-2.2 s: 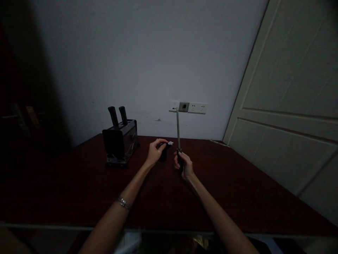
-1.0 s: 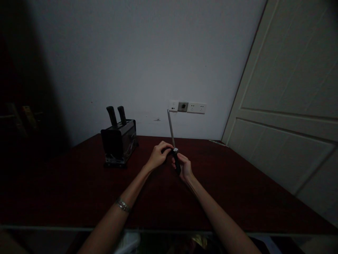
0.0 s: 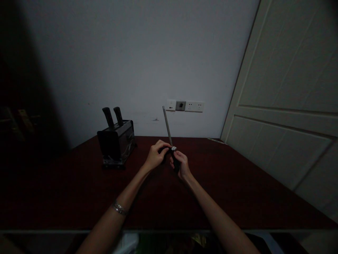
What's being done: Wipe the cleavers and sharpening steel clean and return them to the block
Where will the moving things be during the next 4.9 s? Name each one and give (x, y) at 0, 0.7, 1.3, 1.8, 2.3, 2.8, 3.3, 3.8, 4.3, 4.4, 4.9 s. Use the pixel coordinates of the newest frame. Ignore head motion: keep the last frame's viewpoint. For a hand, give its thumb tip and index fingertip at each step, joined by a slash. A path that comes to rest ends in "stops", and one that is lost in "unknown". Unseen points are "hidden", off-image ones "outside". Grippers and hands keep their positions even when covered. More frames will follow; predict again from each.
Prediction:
black and grey cloth: (167, 155) (163, 156) (165, 154) (163, 153) (162, 156) (165, 155) (160, 152) (165, 155) (163, 155) (163, 154) (162, 170)
left hand: (168, 148)/(171, 149) (164, 149)/(167, 150) (166, 147)/(169, 148) (165, 145)/(168, 145) (166, 148)/(168, 149) (168, 148)/(171, 149) (162, 144)/(165, 143) (167, 148)/(170, 148) (164, 149)/(167, 150) (163, 149)/(167, 149) (171, 165)/(172, 162)

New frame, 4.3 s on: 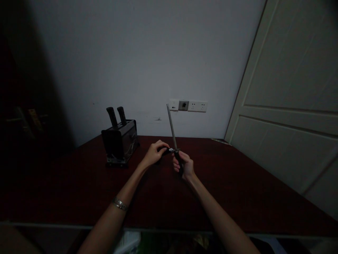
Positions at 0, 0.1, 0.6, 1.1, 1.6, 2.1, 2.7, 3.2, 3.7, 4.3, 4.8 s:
sharpening steel with black handle: (174, 140) (175, 140) (176, 139) (177, 140) (167, 133) (159, 122) (108, 22) (103, 42) (102, 54) (109, 79) (112, 87)
black and grey cloth: (165, 155) (165, 154) (165, 169) (162, 171) stops
left hand: (167, 148)/(170, 149) (166, 149)/(169, 149) (174, 165)/(174, 162) (158, 151)/(163, 147) (160, 161)/(168, 157) (157, 153)/(163, 149) outside outside/(93, 0) (94, 19)/(96, 20) (104, 51)/(106, 52) (109, 64)/(111, 63)
right hand: (178, 153)/(174, 155) (179, 152)/(175, 155) (179, 151)/(175, 152) (176, 147)/(173, 149) (167, 139)/(163, 142) (161, 123)/(155, 129) (163, 134)/(155, 145) (172, 150)/(168, 156) stops

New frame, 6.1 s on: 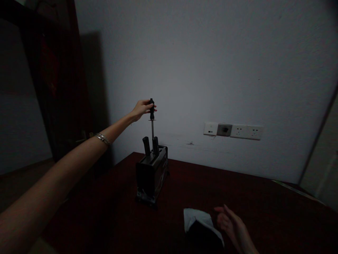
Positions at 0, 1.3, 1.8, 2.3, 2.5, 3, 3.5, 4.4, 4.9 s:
sharpening steel with black handle: (153, 125) (153, 134) (152, 133) (152, 135) (151, 137) (152, 139) (152, 142) (152, 145) (152, 142)
left hand: (154, 105)/(155, 105) (156, 124)/(155, 121) (154, 125)/(154, 122) (152, 131)/(153, 128) (152, 134)/(153, 131) (152, 138)/(152, 135) (151, 141)/(152, 137) (152, 143)/(153, 141) (152, 132)/(157, 125)

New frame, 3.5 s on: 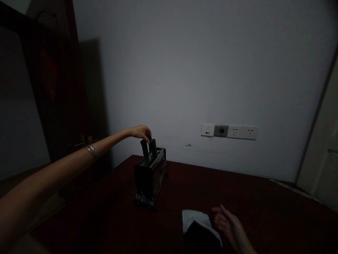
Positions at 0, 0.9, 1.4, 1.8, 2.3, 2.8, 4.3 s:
black and grey cloth: (200, 229) (200, 229) (200, 229) (200, 229) (200, 229) (201, 227) (213, 207)
left hand: (149, 143)/(150, 139) (150, 146)/(151, 143) (149, 135)/(154, 127) (179, 128)/(183, 123) (206, 214)/(206, 211) (202, 227)/(203, 220) (206, 222)/(208, 217)
right hand: (221, 206)/(213, 211) (221, 206)/(213, 211) (220, 207)/(213, 212) (220, 207)/(213, 212) (219, 206)/(212, 213) (218, 208)/(211, 213) (225, 203)/(224, 201)

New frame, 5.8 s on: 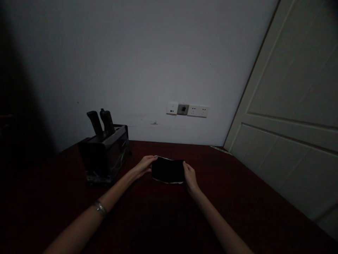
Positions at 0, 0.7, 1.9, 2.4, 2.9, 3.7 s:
black and grey cloth: (168, 170) (195, 190) (251, 223) (243, 224) hidden hidden
left hand: (158, 158)/(158, 161) (180, 187)/(185, 175) (248, 253)/(248, 227) (231, 247)/(245, 235) (138, 214)/(155, 201) (72, 142)/(83, 139)
right hand: (183, 162)/(180, 167) (204, 182)/(204, 176) (255, 210)/(248, 202) (251, 223)/(242, 202) unknown

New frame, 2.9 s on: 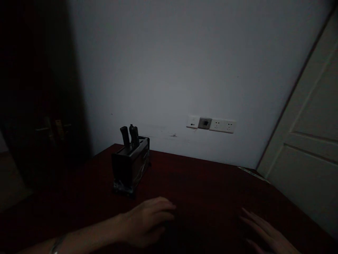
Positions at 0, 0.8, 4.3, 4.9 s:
left hand: (161, 230)/(176, 222) (112, 150)/(119, 147) unknown

